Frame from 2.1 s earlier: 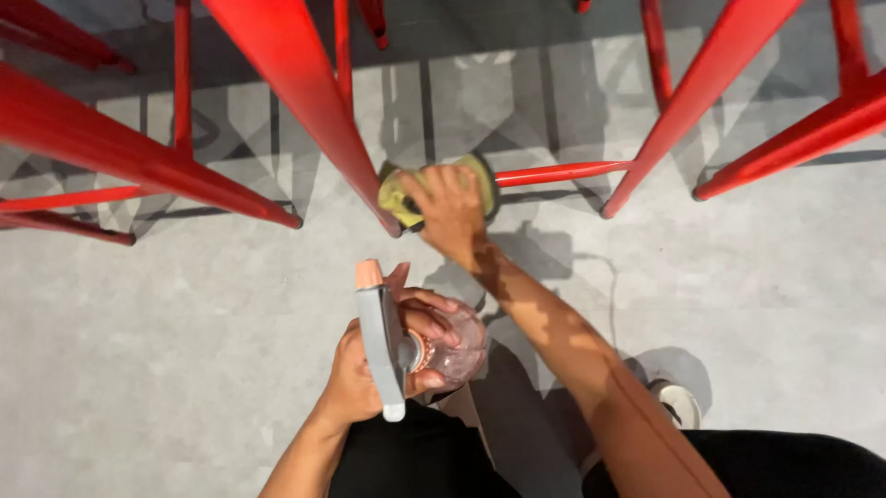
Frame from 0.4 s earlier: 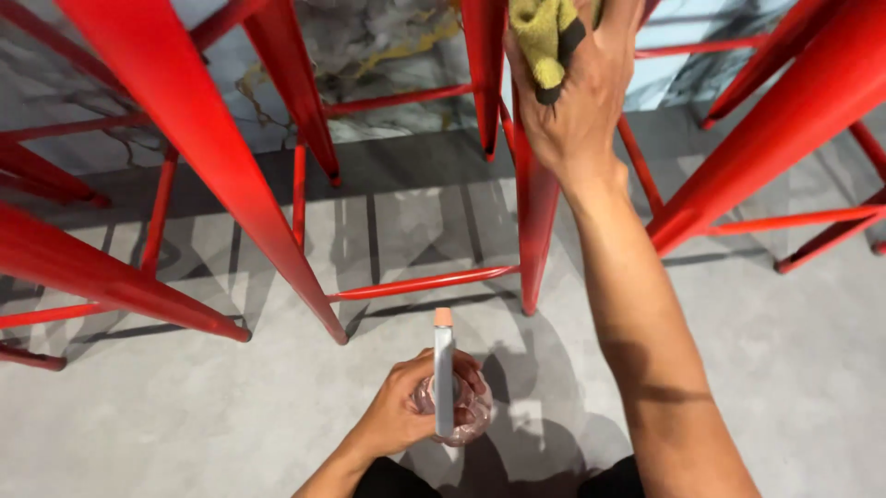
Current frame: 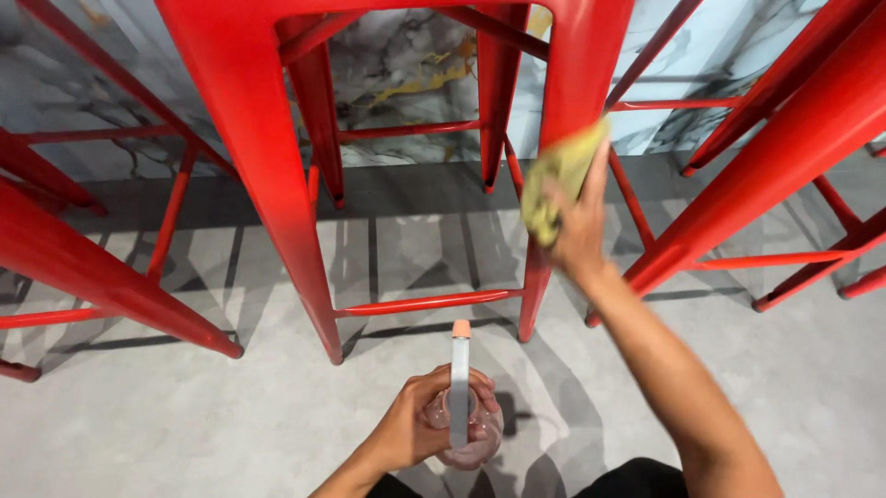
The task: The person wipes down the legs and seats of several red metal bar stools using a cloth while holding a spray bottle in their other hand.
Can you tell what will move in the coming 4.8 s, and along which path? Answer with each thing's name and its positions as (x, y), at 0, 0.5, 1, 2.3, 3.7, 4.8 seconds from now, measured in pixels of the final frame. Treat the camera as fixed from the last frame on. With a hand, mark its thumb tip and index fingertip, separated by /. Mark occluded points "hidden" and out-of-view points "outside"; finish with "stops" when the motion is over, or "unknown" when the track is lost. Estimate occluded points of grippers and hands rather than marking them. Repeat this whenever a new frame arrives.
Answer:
pink spray bottle with grey trigger head: (462, 415) (445, 420) (384, 423) (420, 414) (388, 414) (368, 392)
yellow-green cloth with dark edge: (559, 180) (608, 108) (271, 103) hidden (564, 268) (460, 285)
left hand: (482, 434)/(489, 394) (467, 447)/(468, 407) (410, 459)/(406, 418) (433, 440)/(444, 400) (403, 447)/(407, 410) (392, 429)/(383, 394)
right hand: (535, 202)/(541, 175) (565, 129)/(588, 87) (337, 119)/(304, 91) unknown

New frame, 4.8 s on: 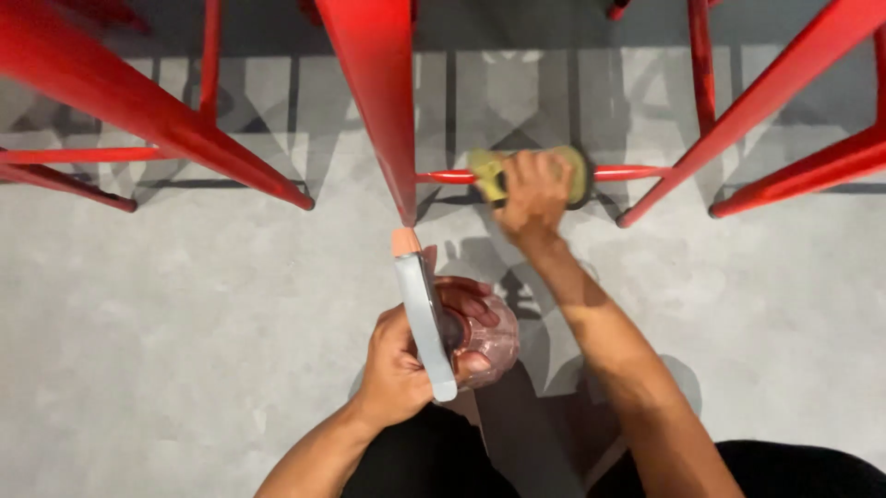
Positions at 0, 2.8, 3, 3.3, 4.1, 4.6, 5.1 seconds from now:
pink spray bottle with grey trigger head: (451, 326) (513, 342) (508, 338) (489, 327) (463, 324) (347, 324) (336, 315)
yellow-green cloth with dark edge: (526, 176) outside outside (698, 124) (696, 152) (443, 175) (573, 124)
left hand: (485, 367)/(470, 328) (529, 342)/(540, 295) (525, 339)/(536, 296) (511, 335)/(510, 268) (483, 359)/(486, 299) (375, 339)/(341, 295) (360, 316)/(324, 278)
right hand: (485, 184)/(499, 157) outside unknown

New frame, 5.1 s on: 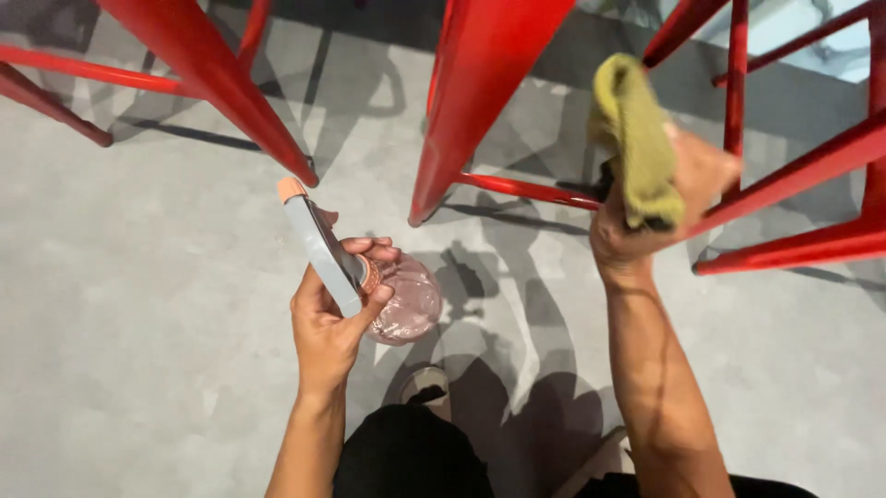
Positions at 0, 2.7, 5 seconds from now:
pink spray bottle with grey trigger head: (371, 279) (511, 295) (525, 307)
yellow-green cloth with dark edge: (634, 145) hidden outside
left hand: (393, 285)/(367, 241) (524, 320)/(533, 266) (543, 336)/(559, 276)
right hand: (605, 148)/(633, 121) outside outside

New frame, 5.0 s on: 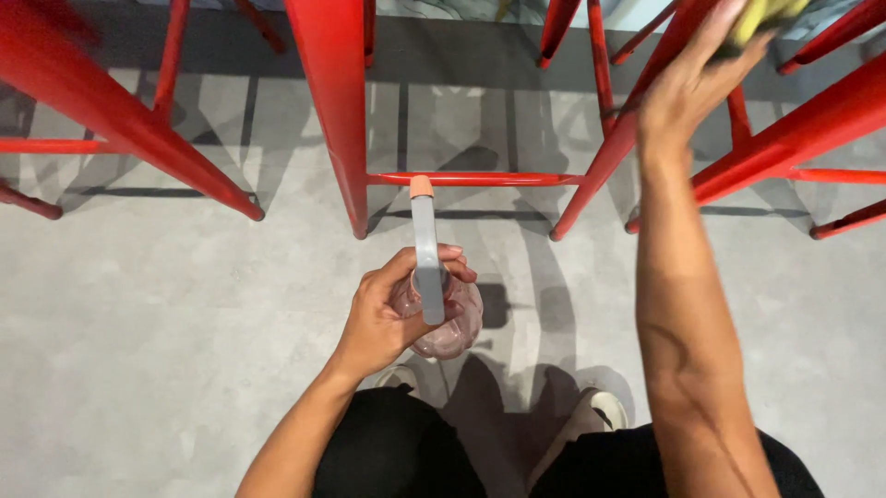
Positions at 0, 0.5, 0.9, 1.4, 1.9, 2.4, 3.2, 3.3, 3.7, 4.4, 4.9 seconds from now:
pink spray bottle with grey trigger head: (435, 289) (431, 295) (436, 294) (435, 292) (438, 296) (337, 298) (227, 413) (240, 418) (279, 441) (265, 423) (139, 467)
yellow-green cloth with dark edge: (761, 19) (777, 37) (757, 7) (761, 18) (764, 29) (553, 157) (619, 182) (626, 178) outside outside outside
left hand: (456, 313)/(459, 255) (453, 311)/(449, 247) (455, 315)/(458, 262) (457, 316)/(457, 259) (459, 322)/(463, 266) (366, 320)/(356, 267) (263, 413)/(231, 375) (276, 417)/(246, 382) (309, 444)/(273, 402) (309, 414)/(263, 378) (212, 466)/(120, 408)
right hand: (719, 37)/(745, 29) (749, 43)/(804, 17) (707, 11)/outside outside (729, 12)/outside (512, 184)/(544, 141) (605, 190)/(603, 169) (611, 180)/(613, 171) outside outside outside

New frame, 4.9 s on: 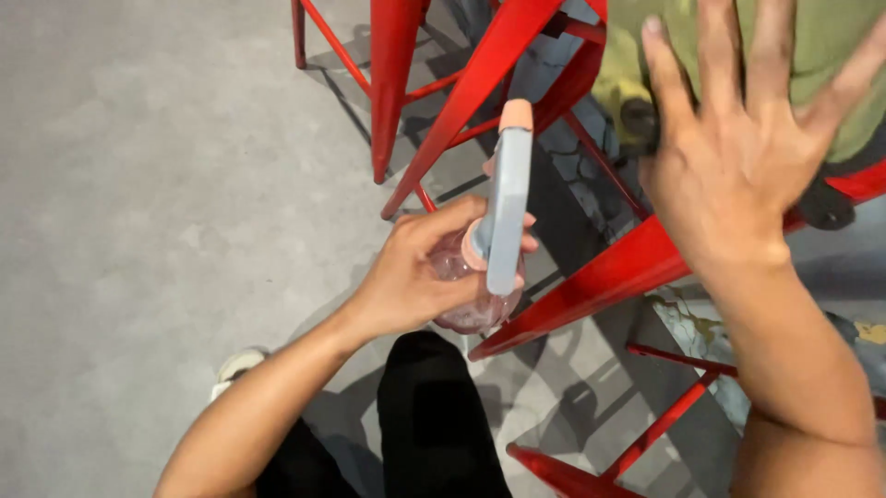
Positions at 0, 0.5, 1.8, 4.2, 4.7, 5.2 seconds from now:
pink spray bottle with grey trigger head: (485, 249) (443, 260) (449, 209) (540, 133) (518, 186) (417, 256)
yellow-green cloth with dark edge: (741, 76) (749, 122) (769, 359) hidden hidden (583, 170)
red metal bar stool: (609, 138) (609, 138) (609, 138) hidden hidden (554, 245)
left hand: (508, 287)/(521, 224) (459, 302)/(486, 241) (477, 174)/(483, 168) (627, 61)/(620, 11) (581, 140)/(581, 69) (460, 243)/(458, 202)
right hand: (720, 151)/(696, 96) (729, 196)/(753, 115) (772, 352)/(753, 324) unknown

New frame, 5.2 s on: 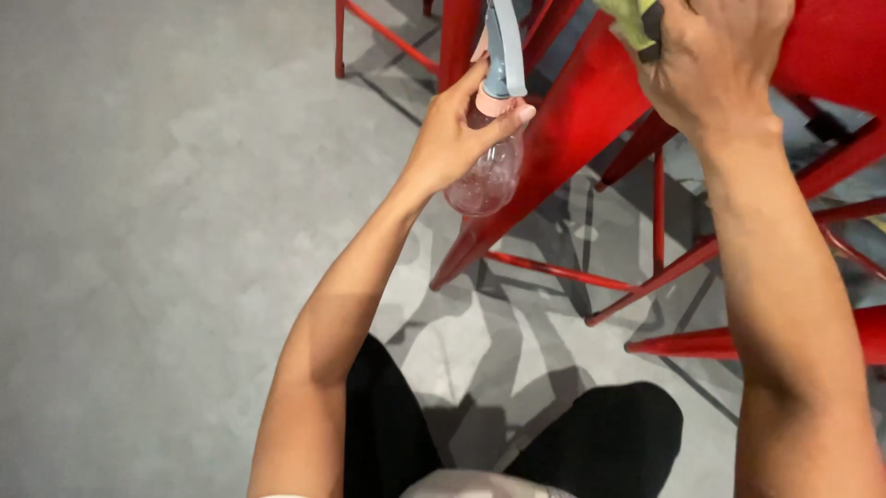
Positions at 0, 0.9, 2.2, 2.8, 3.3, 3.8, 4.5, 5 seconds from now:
pink spray bottle with grey trigger head: (490, 136) (460, 254) (475, 225) (484, 241) (486, 234) (493, 240) (488, 235) (480, 227)
yellow-green cloth with dark edge: (634, 22) (518, 244) (593, 236) (643, 220) (691, 204) (703, 244) (663, 238) (554, 235)
left hand: (530, 111)/(521, 79) (481, 252)/(477, 229) (486, 243)/(486, 220) (496, 264)/(493, 243) (495, 260)/(496, 236) (498, 266)/(495, 241) (495, 261)/(478, 242) (489, 255)/(485, 228)
right hand: (632, 50)/(639, 16) (500, 278)/(476, 244) (578, 248)/(581, 213) unknown

